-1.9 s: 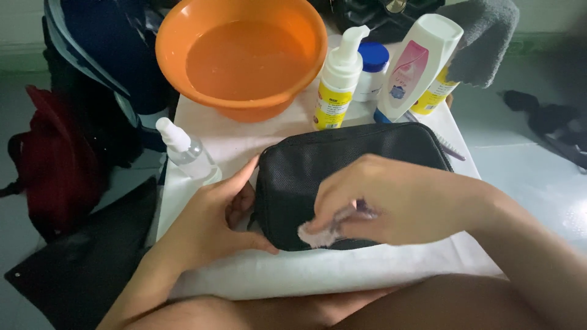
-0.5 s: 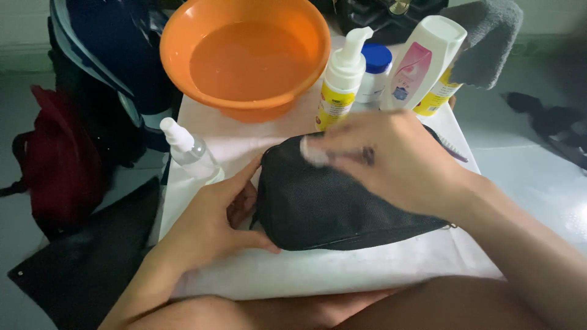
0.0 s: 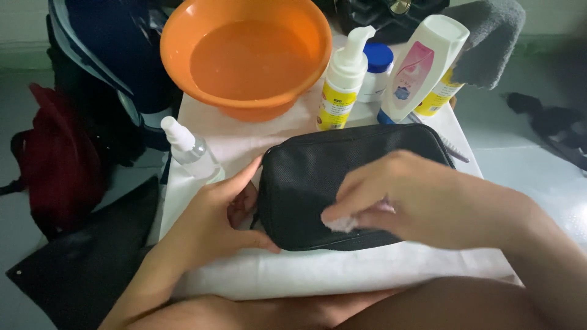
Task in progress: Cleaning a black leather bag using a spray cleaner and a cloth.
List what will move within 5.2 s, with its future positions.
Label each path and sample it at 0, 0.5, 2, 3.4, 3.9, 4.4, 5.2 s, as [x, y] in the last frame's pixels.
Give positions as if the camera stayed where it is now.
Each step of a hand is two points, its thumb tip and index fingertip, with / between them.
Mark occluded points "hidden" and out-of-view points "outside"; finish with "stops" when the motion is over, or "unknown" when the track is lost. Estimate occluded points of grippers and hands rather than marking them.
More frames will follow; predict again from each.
small pale pink cloth: [343, 222] [341, 207] [357, 165] [382, 164] [415, 150] [425, 189] [334, 199]
right hand: [363, 219]/[328, 218] [359, 213]/[329, 211] [388, 175]/[357, 167] [402, 167]/[385, 163] [424, 166]/[417, 159] [441, 199]/[432, 198] [365, 219]/[343, 205]

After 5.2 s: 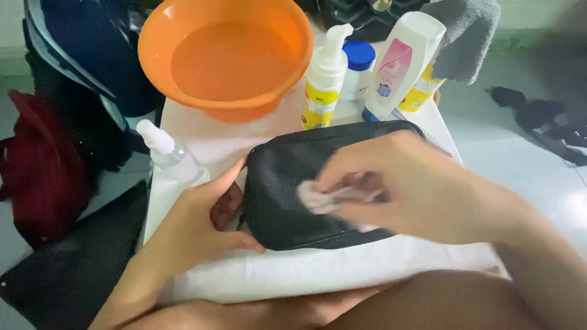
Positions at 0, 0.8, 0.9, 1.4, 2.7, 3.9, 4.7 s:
small pale pink cloth: [321, 198] [300, 252] [285, 247] [276, 161] [266, 177] [273, 204] [307, 156]
right hand: [351, 217]/[330, 203] [314, 250]/[296, 255] [299, 247]/[285, 251] [300, 173]/[282, 157] [291, 188]/[275, 174] [295, 205]/[269, 198] [328, 170]/[304, 151]

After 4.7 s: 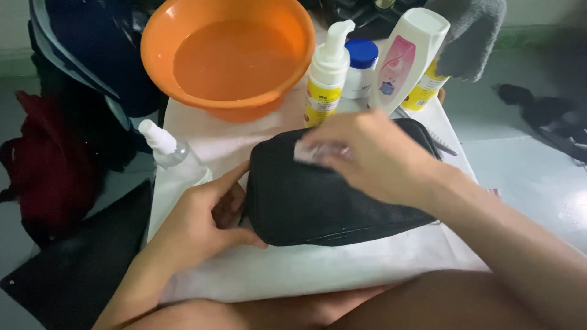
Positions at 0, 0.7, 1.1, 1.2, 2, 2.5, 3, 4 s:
small pale pink cloth: [310, 152] [322, 153] [326, 191] [332, 141] [335, 164] [344, 137] [364, 189] [386, 196]
right hand: [331, 166]/[306, 147] [344, 161]/[319, 153] [348, 195]/[323, 189] [352, 156]/[329, 145] [359, 169]/[335, 163] [370, 150]/[347, 137] [396, 183]/[363, 181] [412, 190]/[388, 194]

